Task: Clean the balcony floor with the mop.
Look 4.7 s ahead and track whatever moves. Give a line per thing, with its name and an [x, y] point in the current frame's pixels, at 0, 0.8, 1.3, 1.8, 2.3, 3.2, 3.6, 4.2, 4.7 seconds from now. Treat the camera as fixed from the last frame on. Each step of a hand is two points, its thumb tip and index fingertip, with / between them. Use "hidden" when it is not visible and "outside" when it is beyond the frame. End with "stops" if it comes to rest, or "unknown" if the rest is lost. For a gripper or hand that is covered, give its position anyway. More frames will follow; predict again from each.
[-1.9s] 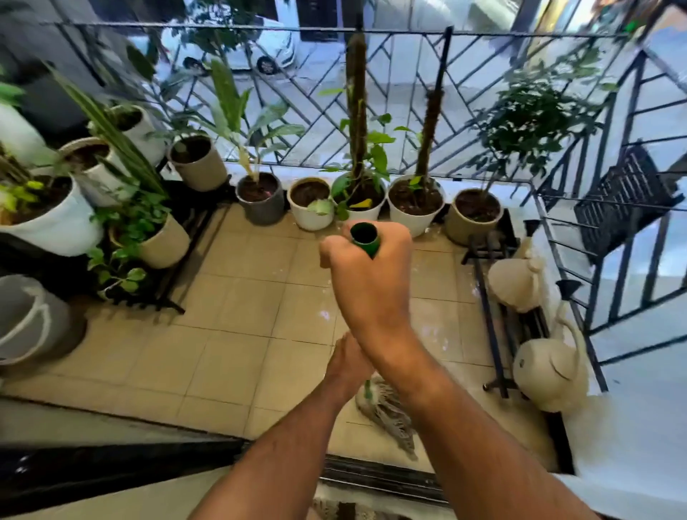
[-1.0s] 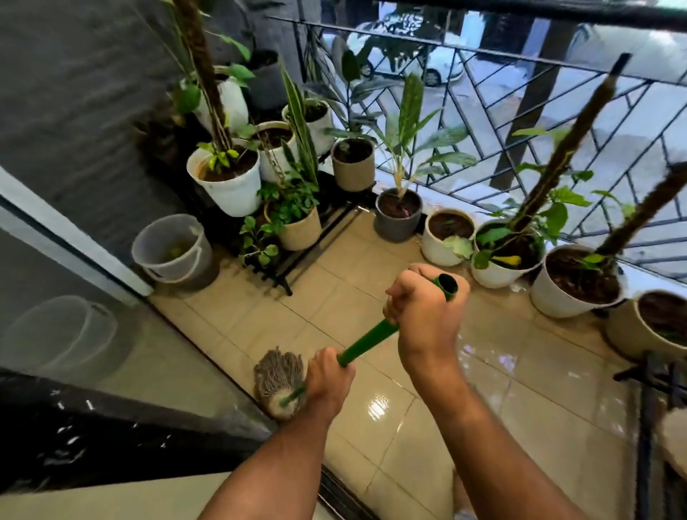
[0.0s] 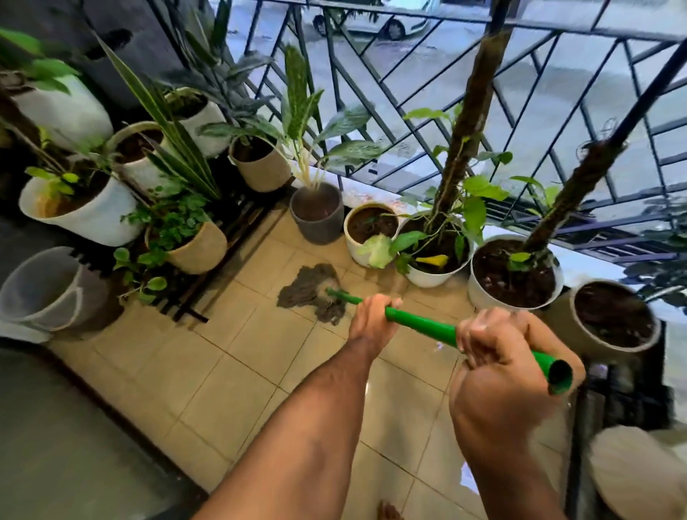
string mop with green handle: [397, 316] [235, 346] [215, 345] [296, 215] [324, 176] [282, 249] [305, 221] [332, 194] [327, 193]
left hand: [399, 299]/[393, 312] [255, 344]/[252, 350] [237, 357]/[236, 356] [300, 237]/[295, 245] [330, 190]/[325, 202] [281, 259]/[274, 267] [298, 230]/[294, 243] [325, 198]/[318, 210] [323, 200]/[315, 212]
right hand: [474, 323]/[492, 355] [271, 297]/[274, 310] [242, 255]/[250, 258] [345, 145]/[357, 142] [361, 152]/[369, 158] [328, 231]/[332, 229] [352, 195]/[359, 197] [359, 183]/[369, 192] [357, 179]/[365, 181]

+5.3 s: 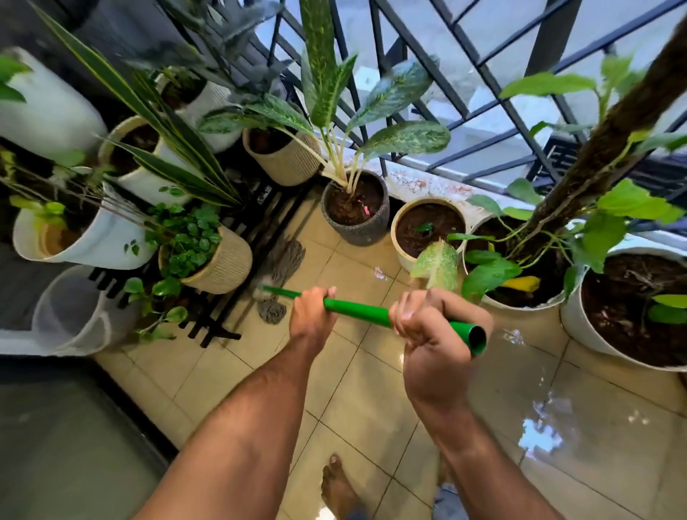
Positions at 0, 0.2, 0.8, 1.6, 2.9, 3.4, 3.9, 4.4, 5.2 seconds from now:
string mop with green handle: [338, 307] [339, 323] [389, 292] [181, 424] outside outside outside outside outside
left hand: [333, 287]/[331, 306] [333, 300]/[335, 320] [395, 260]/[402, 288] [264, 378]/[265, 377] [38, 372]/[54, 375] [22, 315]/[37, 321] [5, 309]/[19, 317] [4, 360]/[6, 361] outside
right hand: [401, 314]/[425, 336] [406, 324]/[436, 352] [477, 287]/[541, 358] outside outside outside outside outside outside

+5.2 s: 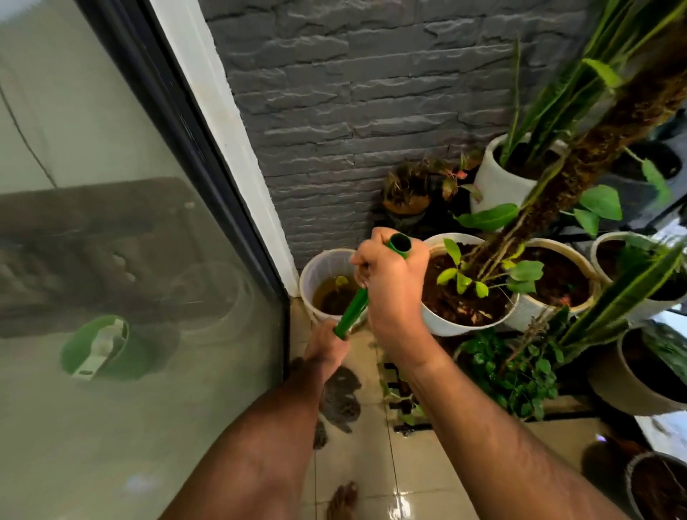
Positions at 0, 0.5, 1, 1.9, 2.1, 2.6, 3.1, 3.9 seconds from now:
string mop with green handle: [343, 327] [305, 261] [275, 219] [263, 169] [262, 170] [250, 152] [243, 128] [227, 83]
left hand: [351, 338]/[346, 339] [320, 273]/[313, 274] [294, 238]/[287, 246] [281, 174]/[269, 181] [268, 151]/[265, 163] [240, 125]/[245, 130] [248, 124]/[247, 128] [243, 89]/[244, 103]
right hand: [353, 259]/[377, 270] [275, 179]/[296, 194] [228, 121]/[239, 112] [225, 65]/[236, 73] [232, 87]/[244, 90] [244, 94]/[243, 98] [239, 97]/[239, 102] [235, 62]/[242, 67]

